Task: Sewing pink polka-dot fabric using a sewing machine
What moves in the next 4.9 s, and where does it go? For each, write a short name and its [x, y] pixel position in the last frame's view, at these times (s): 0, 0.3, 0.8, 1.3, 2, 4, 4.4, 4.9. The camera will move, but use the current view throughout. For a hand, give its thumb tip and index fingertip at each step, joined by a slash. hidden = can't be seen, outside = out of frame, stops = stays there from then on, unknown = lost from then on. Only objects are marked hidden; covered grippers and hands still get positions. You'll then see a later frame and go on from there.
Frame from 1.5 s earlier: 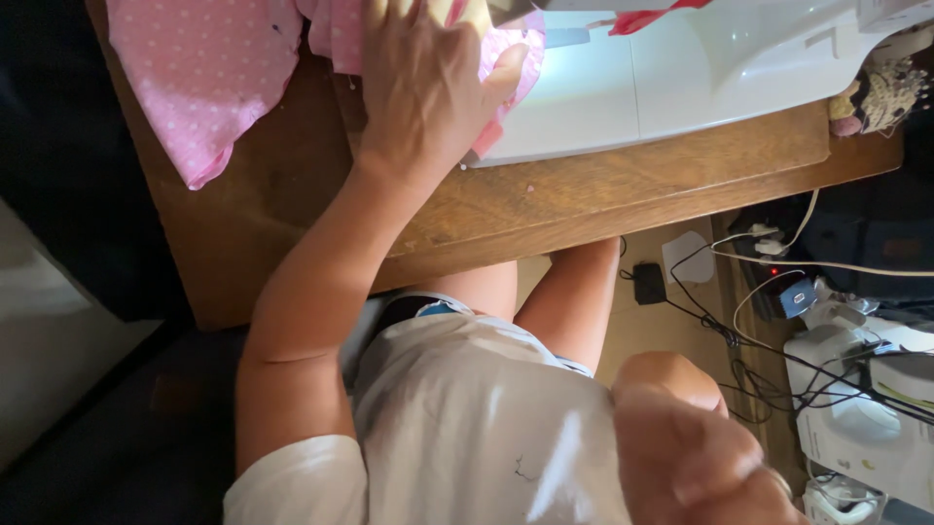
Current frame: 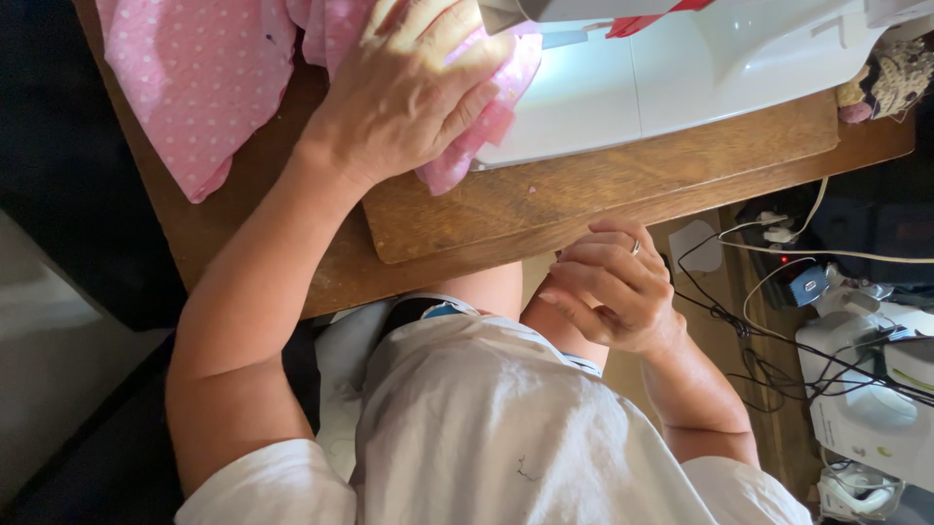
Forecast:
pink polka-dot fabric: [270, 51] [267, 52] [268, 52] [278, 43] [287, 33] [349, 22] [327, 27] [307, 22]
left hand: [494, 94]/[502, 47] [506, 84]/[509, 45] [527, 93]/[506, 46] [508, 103]/[516, 54] [514, 97]/[483, 95] [473, 66]/[504, 60] [481, 78]/[473, 72] [437, 87]/[441, 59]
right hand: [545, 288]/[553, 279] [539, 282]/[552, 272] [495, 229]/[504, 174] [537, 76]/[543, 90] [773, 136]/[766, 134] [872, 122]/[867, 119] [691, 131]/[686, 131] [499, 159]/[520, 138]

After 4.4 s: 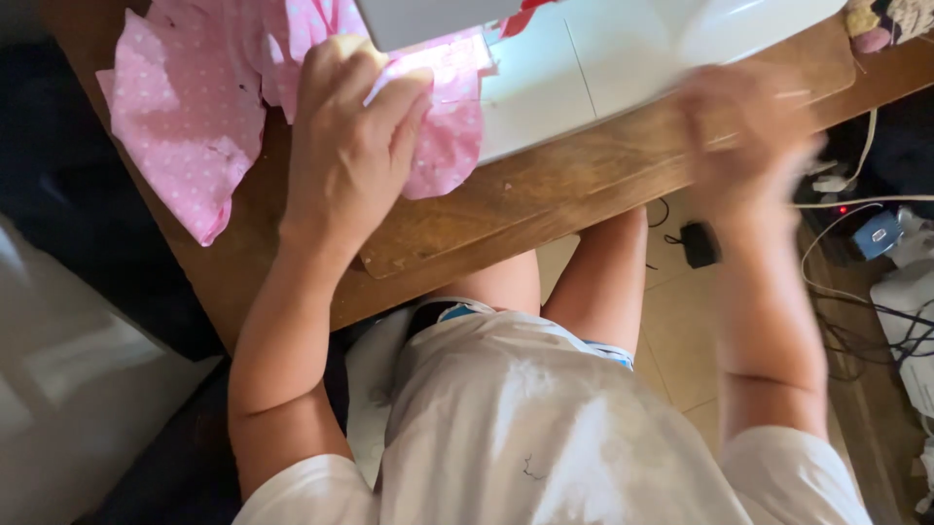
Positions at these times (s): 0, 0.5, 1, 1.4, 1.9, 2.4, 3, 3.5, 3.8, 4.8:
pink polka-dot fabric: [263, 73] [243, 72] [242, 77] [247, 80] stops
left hand: [422, 89]/[413, 84] [382, 106]/[374, 80] [379, 88]/[382, 92] [427, 111]/[438, 90] [435, 126]/[446, 93] [432, 108]/[437, 94] [417, 77]/[434, 78] [413, 80]/[424, 76] [397, 84]/[416, 77] [416, 75]/[412, 76]
right hand: [659, 99]/[653, 99] [459, 163]/[476, 139] [462, 171]/[456, 144] [464, 172]/[458, 144] [467, 167]/[469, 133] [475, 113]/[478, 81] [488, 91]/[486, 58] [543, 104]/[545, 84] [706, 39]/outside [662, 74]/outside

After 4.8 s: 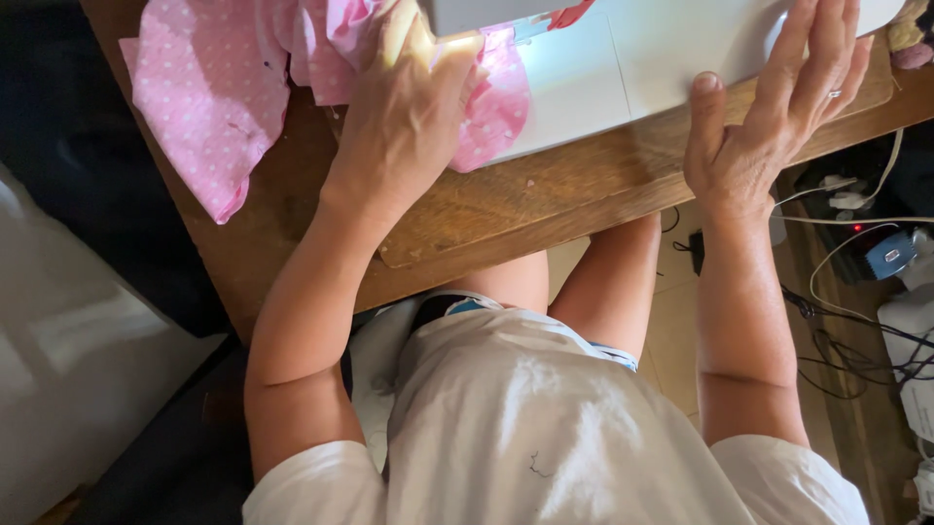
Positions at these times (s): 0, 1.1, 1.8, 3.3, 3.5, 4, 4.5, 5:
pink polka-dot fabric: [285, 58] [283, 59] [301, 57] [318, 49] [321, 49] [322, 39] [327, 35] [328, 34]
left hand: [458, 60]/[454, 61] [471, 93]/[466, 79] [533, 188]/[517, 117] [522, 178]/[471, 90] [523, 204]/[470, 99] [458, 74]/[462, 92] [449, 73]/[501, 69] [498, 106]/[491, 83]
right hand: [710, 76]/[804, 1] [595, 92]/[617, 75] [842, 74]/[836, 79] unknown

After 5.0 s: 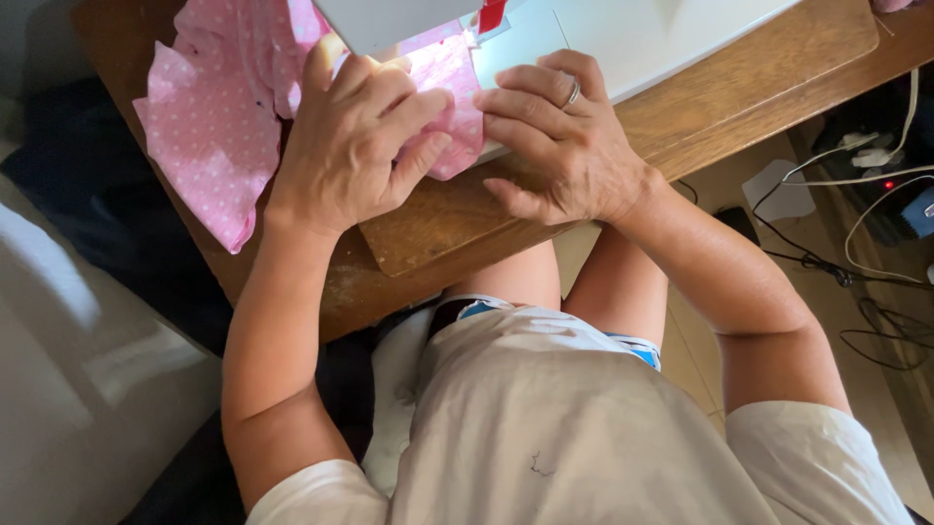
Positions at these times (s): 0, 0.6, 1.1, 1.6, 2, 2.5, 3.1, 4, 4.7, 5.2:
pink polka-dot fabric: [280, 88] [272, 86] [272, 91] [270, 92] [272, 93] [272, 93] [262, 95] stops
left hand: [446, 128]/[440, 107] [460, 160]/[444, 107] [464, 168]/[448, 96] [461, 188]/[446, 78] [461, 176]/[443, 79] [458, 161]/[436, 71] [413, 129]/[429, 105] [437, 161]/[447, 100] [441, 155]/[445, 97] [438, 139]/[443, 87]
right hand: [485, 185]/[481, 115] [484, 183]/[480, 122] [483, 175]/[473, 114] [478, 173]/[476, 110] [477, 169]/[479, 112] [487, 173]/[485, 109] [493, 66]/[483, 59] [486, 124]/[460, 99] stops

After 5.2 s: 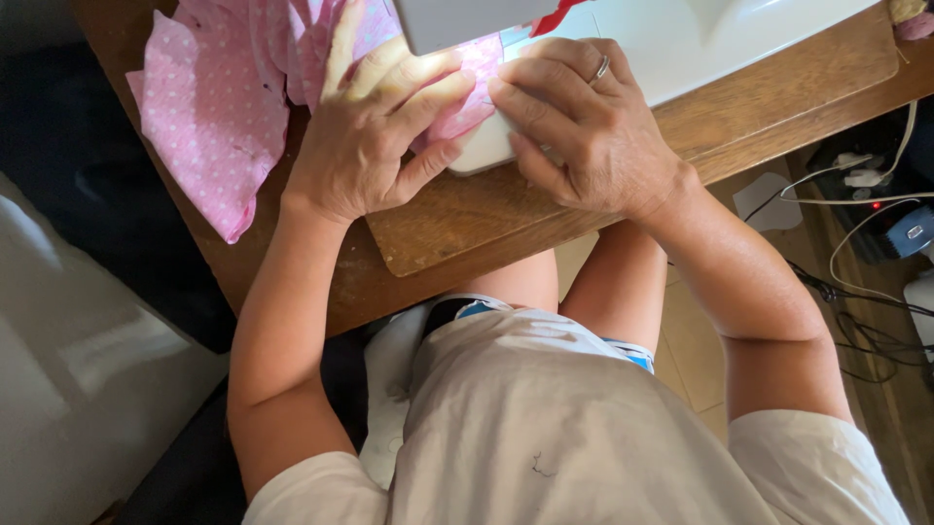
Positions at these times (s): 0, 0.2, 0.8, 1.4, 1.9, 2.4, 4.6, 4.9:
pink polka-dot fabric: [286, 73] [287, 76] [278, 79] [270, 86] [273, 86] [276, 89] [289, 75] [299, 85]
left hand: [467, 133]/[476, 78] [463, 138]/[471, 81] [477, 169]/[462, 58] [503, 199]/[452, 62] [413, 71]/[401, 92] [397, 85]/[396, 102] [428, 111]/[455, 58] [456, 112]/[466, 62]
right hand: [517, 125]/[495, 92] [515, 125]/[498, 91] [504, 118]/[500, 68] [523, 96]/[519, 47] [513, 102]/[510, 62] [505, 87]/[502, 74] unknown

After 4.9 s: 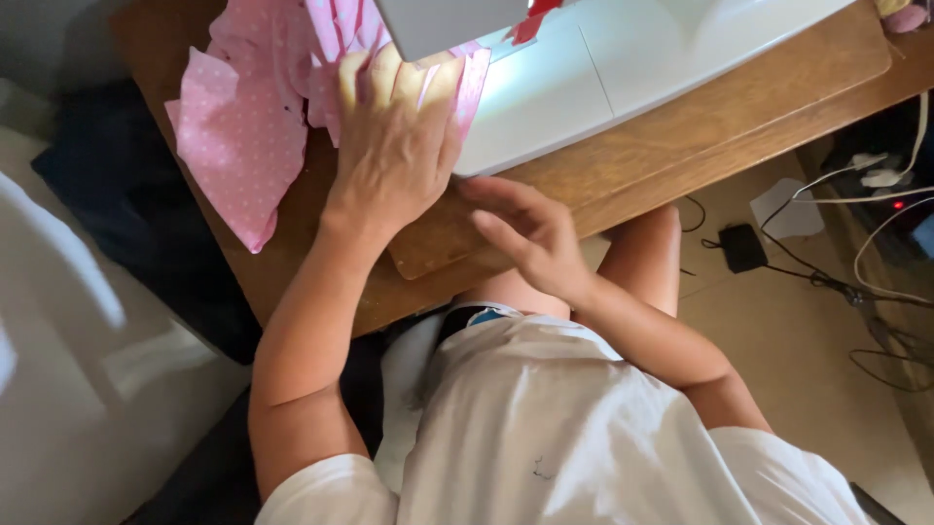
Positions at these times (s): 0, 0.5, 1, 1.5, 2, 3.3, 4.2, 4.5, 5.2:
pink polka-dot fabric: [309, 88] [353, 89] [344, 94] [349, 122] [333, 125] [342, 131] [336, 140] [331, 142] [327, 138]
sewing pin: hidden hidden hidden hidden [536, 129] [536, 129] [536, 129] [536, 129] [608, 98]
left hand: [450, 108]/[458, 63] [379, 106]/[376, 67] [355, 146]/[352, 133] [357, 293]/[365, 261] [456, 128]/[464, 100] [500, 160]/[475, 74] [508, 144]/[457, 57] [503, 136]/[440, 126] [508, 147]/[441, 123]
right hand: [480, 224]/[474, 181] [459, 218]/[456, 182] [438, 209]/[439, 167] [487, 176]/[475, 180] [457, 229]/[463, 205] [517, 205]/[519, 206] [525, 191]/[536, 187] [541, 153]/[557, 136] [649, 99]/[647, 103]

